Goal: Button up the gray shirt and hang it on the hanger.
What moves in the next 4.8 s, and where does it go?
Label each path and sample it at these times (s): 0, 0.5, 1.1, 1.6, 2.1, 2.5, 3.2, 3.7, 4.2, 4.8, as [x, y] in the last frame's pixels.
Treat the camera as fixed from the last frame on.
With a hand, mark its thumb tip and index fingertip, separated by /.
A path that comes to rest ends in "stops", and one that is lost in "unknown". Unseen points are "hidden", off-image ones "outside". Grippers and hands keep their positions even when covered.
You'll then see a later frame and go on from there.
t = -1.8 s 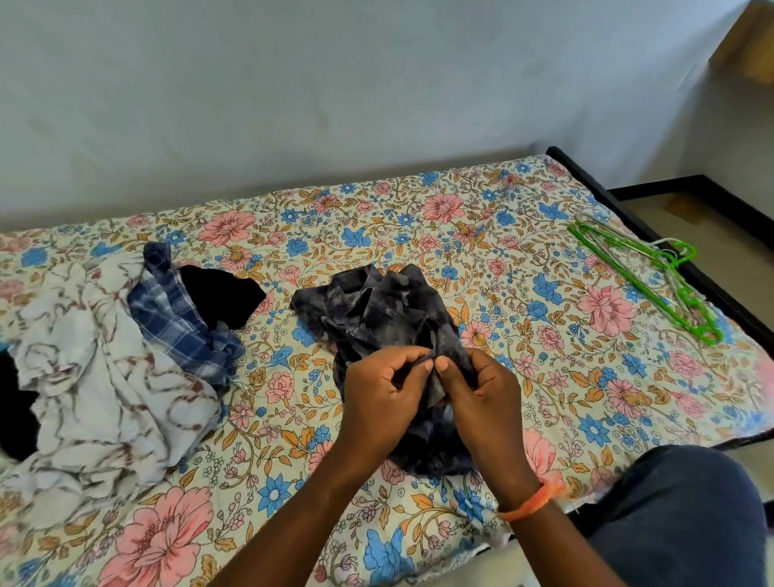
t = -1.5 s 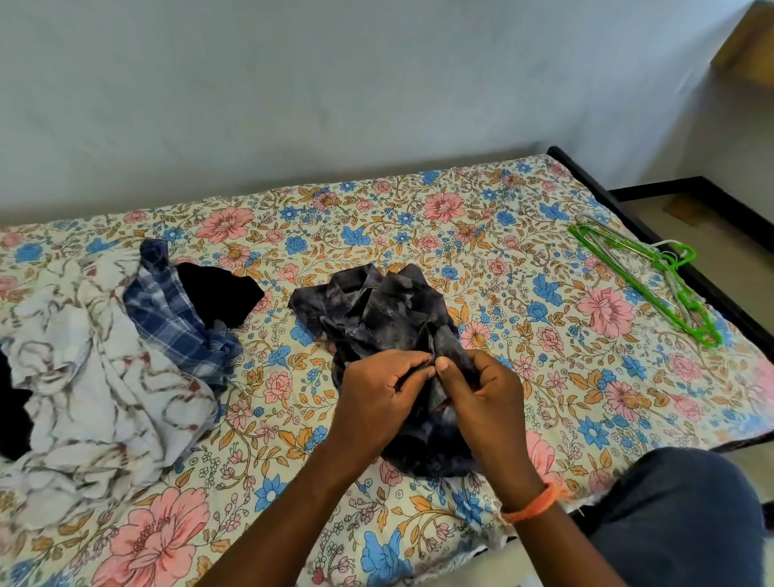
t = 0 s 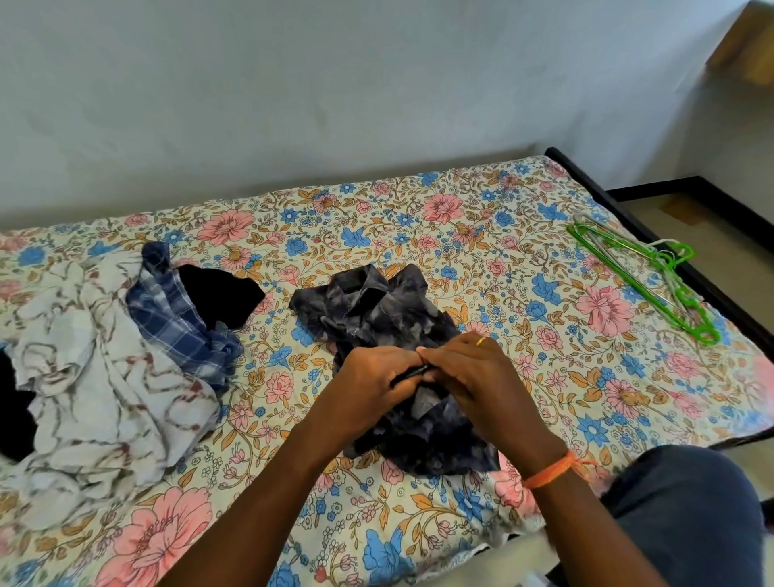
gray patterned shirt: [389, 329] [387, 330] [389, 327] [391, 330] [388, 331] [386, 327] [388, 327] [389, 328] [396, 332] [412, 376]
left hand: [424, 379]/[425, 359] [416, 369]/[431, 373] [420, 368]/[429, 363] [423, 372]/[432, 357] [437, 362]/[442, 351] [439, 362]/[443, 359] [444, 356]/[440, 353] [455, 353]/[452, 366] [466, 378]/[444, 377] [378, 300]/[372, 310]
right hand: [426, 370]/[417, 348] [429, 381]/[417, 360] [430, 375]/[425, 362] [438, 370]/[429, 360] [454, 359]/[444, 354] [450, 364]/[441, 372] [459, 358]/[455, 363] [459, 376]/[455, 370] [500, 445]/[483, 442] [475, 343]/[493, 331]

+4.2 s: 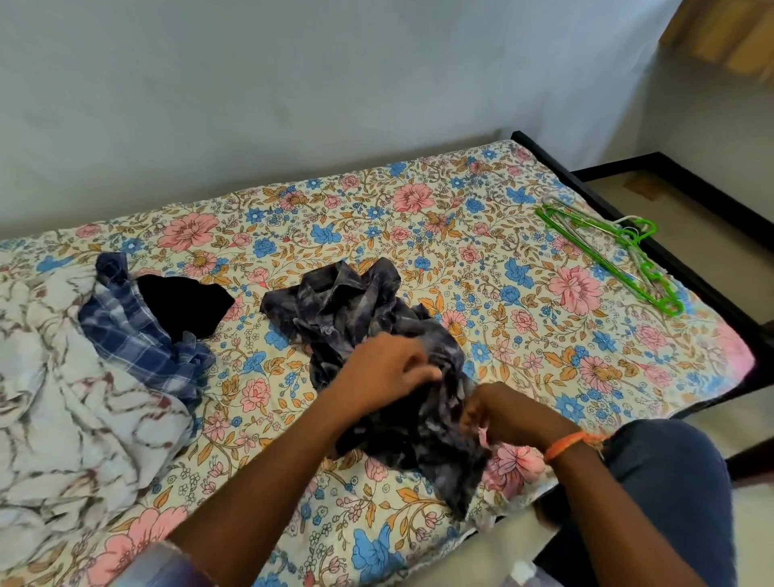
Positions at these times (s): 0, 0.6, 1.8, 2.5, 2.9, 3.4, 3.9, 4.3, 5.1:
gray patterned shirt: [369, 329] [390, 371] [449, 348] [469, 336] [475, 334] [477, 334] [449, 342] [445, 361] [402, 370]
metal wire hanger: hidden hidden hidden hidden hidden [623, 210] [515, 232] [499, 248] [478, 243]
left hand: [441, 370]/[420, 370] [351, 297]/[345, 308] [508, 277]/[493, 284] [511, 287]/[499, 292] [513, 287]/[505, 290] [530, 274]/[522, 259] [504, 267]/[507, 257] [509, 263]/[508, 270] [420, 234]/[421, 210]
right hand: [480, 432]/[464, 431] [450, 333]/[467, 320] [600, 310]/[611, 318] [674, 285]/[673, 285] [671, 294]/[663, 289] [671, 250]/[656, 255] [574, 292]/[574, 300] [539, 247]/[561, 199] [506, 199]/[497, 229]

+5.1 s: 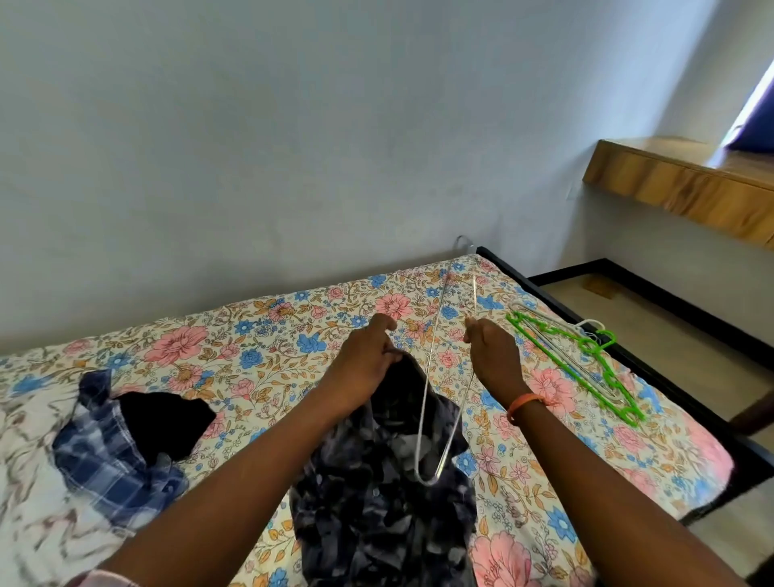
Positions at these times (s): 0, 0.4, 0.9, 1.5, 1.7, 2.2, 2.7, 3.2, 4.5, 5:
gray patterned shirt: [385, 490] [383, 463] [383, 412] [391, 409] [385, 403] [408, 411] [421, 435] [467, 403] outside [594, 37]
metal wire hanger: [450, 357] [474, 276] [417, 268] [440, 260] [422, 273] [442, 342] [464, 348] [505, 304] outside outside
left hand: [397, 353]/[397, 331] [415, 324]/[414, 323] [375, 265]/[382, 255] [333, 290]/[332, 304] [346, 252]/[353, 267] [432, 245]/[425, 253] [438, 305]/[420, 315] [463, 263]/[449, 262] outside outside
right hand: [470, 319]/[465, 344] [489, 272]/[494, 289] [435, 315]/[452, 317] [457, 286]/[464, 285] [443, 316]/[454, 316] [465, 346]/[462, 331] [457, 305]/[438, 273] [524, 230]/[492, 215] outside outside

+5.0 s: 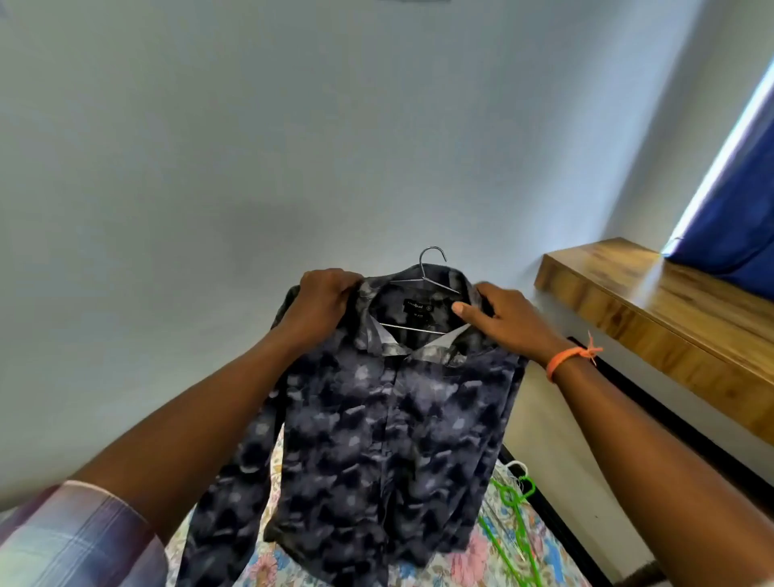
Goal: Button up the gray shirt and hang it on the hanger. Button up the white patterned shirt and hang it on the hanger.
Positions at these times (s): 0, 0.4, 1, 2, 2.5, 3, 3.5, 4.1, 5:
gray patterned shirt: [393, 430] [412, 399] [406, 395] [385, 433] stops
metal wire hanger: [420, 303] [408, 309] [401, 348] [397, 406] [397, 406] [397, 406] [397, 406] hidden hidden
left hand: [343, 286]/[355, 294] [362, 286]/[372, 290] [365, 336]/[367, 341] [378, 442]/[373, 449] [379, 502]/[363, 496] [433, 536]/[416, 514] [429, 542]/[416, 541] outside outside
right hand: [454, 303]/[469, 309] [464, 312]/[457, 317] [445, 351]/[443, 355] [418, 427]/[422, 415] [458, 495]/[466, 479] [517, 508]/[523, 506] [503, 522]/[508, 510] outside outside

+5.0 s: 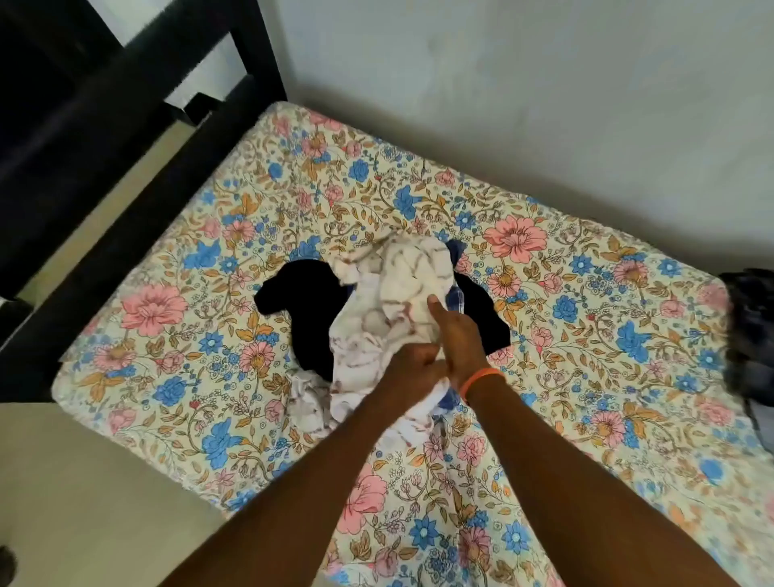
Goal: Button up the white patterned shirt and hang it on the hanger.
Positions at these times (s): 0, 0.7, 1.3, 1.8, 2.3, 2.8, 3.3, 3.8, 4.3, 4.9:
white patterned shirt: [385, 327] outside hidden hidden hidden hidden hidden hidden hidden outside
left hand: [441, 366]/[440, 373] [538, 479]/[574, 433] unknown
right hand: [425, 302]/[421, 319] outside unknown

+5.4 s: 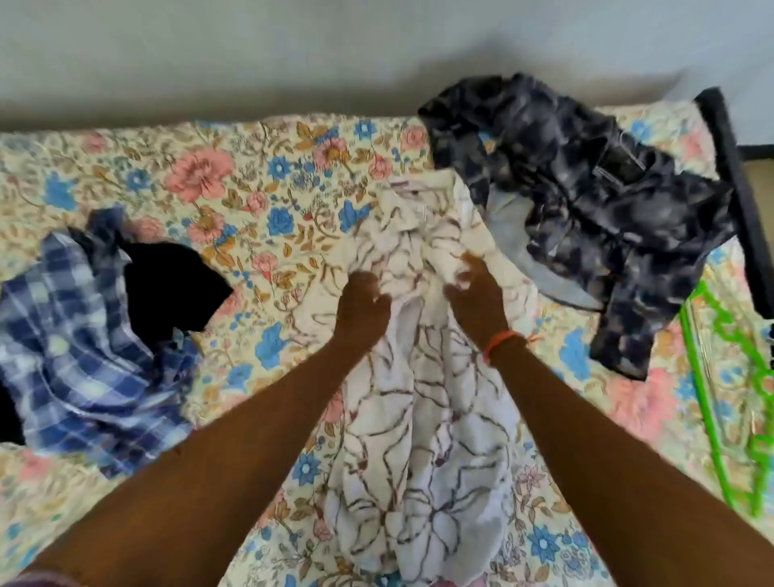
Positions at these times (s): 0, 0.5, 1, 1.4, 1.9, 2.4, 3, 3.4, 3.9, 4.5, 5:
white patterned shirt: [423, 375] [422, 353] [421, 357] [421, 353] [421, 357] [421, 359] [423, 355] [419, 356] stops
left hand: [384, 296]/[376, 286] [354, 443]/[338, 421] [373, 474]/[370, 479] [338, 487]/[351, 486] [359, 474]/[345, 482] [352, 476]/[355, 478] [361, 469]/[362, 479] [367, 474]/[367, 485] [387, 470]/[387, 476] [395, 482]/[395, 485] [401, 485]/[398, 493]
right hand: [451, 285]/[466, 260] [423, 445]/[442, 426] [405, 473]/[413, 474] [384, 485]/[413, 473] [382, 459]/[398, 472] [411, 465]/[419, 467] [393, 454]/[410, 469] [433, 468]/[433, 475] [460, 455]/[450, 455] [429, 468]/[430, 473] [414, 483]/[410, 490]

